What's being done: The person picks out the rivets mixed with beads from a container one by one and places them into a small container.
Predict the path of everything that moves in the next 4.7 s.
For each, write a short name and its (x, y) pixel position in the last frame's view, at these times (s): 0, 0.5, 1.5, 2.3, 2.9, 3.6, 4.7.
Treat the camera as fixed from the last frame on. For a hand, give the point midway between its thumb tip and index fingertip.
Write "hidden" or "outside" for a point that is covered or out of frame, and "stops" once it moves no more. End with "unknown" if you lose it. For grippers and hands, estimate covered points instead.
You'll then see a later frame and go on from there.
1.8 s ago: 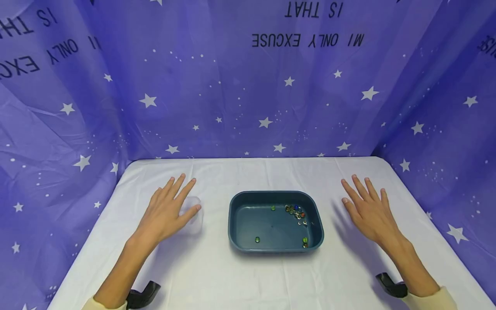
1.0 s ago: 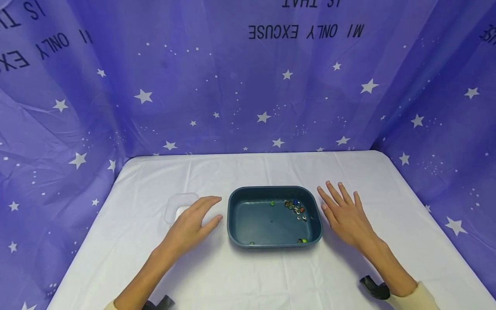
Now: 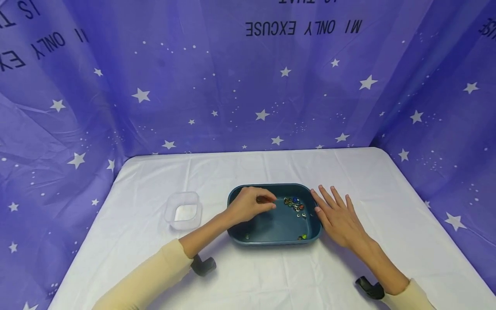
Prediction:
small silver rivet: (304, 216) (304, 216) (304, 216) (304, 216) (304, 216) (305, 212) (287, 199)
left hand: (275, 205) (294, 204) (298, 211) (301, 213) (303, 215) (305, 213) (285, 201)

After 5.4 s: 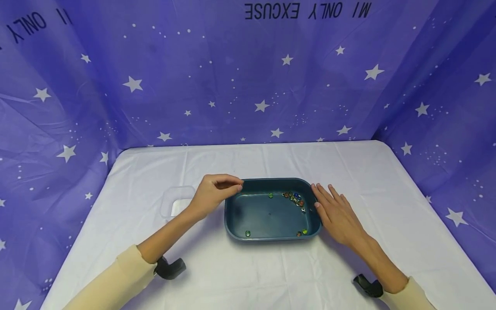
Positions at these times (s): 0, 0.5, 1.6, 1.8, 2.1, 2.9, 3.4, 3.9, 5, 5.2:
small silver rivet: (243, 183) (198, 184) (189, 196) (192, 204) hidden hidden hidden hidden hidden hidden
left hand: (241, 187) (196, 186) (186, 198) (186, 198) (187, 197) (250, 189) (284, 186) (300, 187) (303, 210) (304, 209)

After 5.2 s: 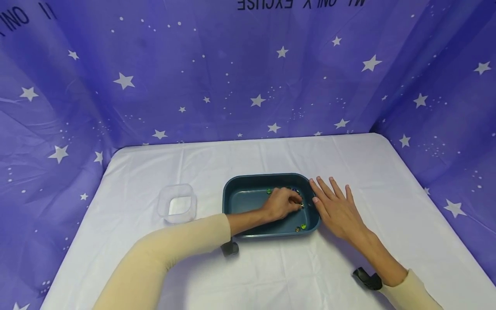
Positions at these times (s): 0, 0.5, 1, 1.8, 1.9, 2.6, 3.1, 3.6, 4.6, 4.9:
small silver rivet: (301, 206) (304, 204) (303, 204) (300, 197) (299, 197) (273, 184) (219, 176) (181, 187) hidden hidden
left hand: (302, 204) (304, 203) (303, 204) (299, 198) (298, 196) (272, 186) (217, 177) (178, 187) (188, 188) (224, 188)

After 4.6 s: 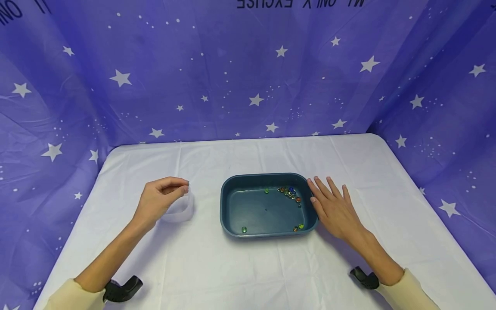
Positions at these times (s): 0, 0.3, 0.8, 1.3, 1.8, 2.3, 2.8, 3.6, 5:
small silver rivet: hidden hidden hidden hidden hidden hidden (300, 204) (301, 200) (239, 172)
left hand: (186, 187) (222, 188) (282, 193) (301, 202) (299, 203) (300, 204) (301, 205) (301, 201) (238, 174)

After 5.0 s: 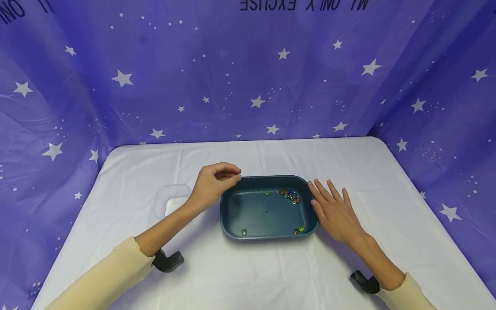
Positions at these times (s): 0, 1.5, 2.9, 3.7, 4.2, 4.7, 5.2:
small silver rivet: (240, 174) (175, 192) (182, 207) stops
left hand: (239, 176) (173, 194) (241, 188) (288, 193) (293, 201) stops

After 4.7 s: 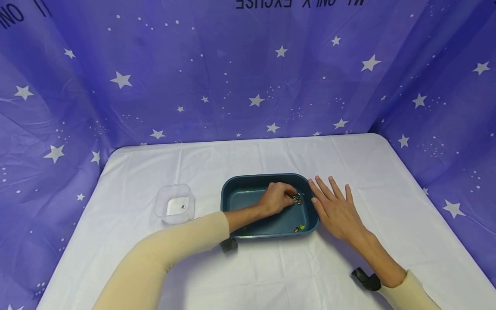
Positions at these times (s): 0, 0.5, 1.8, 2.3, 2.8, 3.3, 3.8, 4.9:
small silver rivet: hidden hidden hidden hidden (292, 202) (286, 200) (264, 191) (181, 190)
left hand: (296, 197) (296, 201) (294, 200) (293, 202) (289, 205) (285, 200) (262, 192) (176, 192)

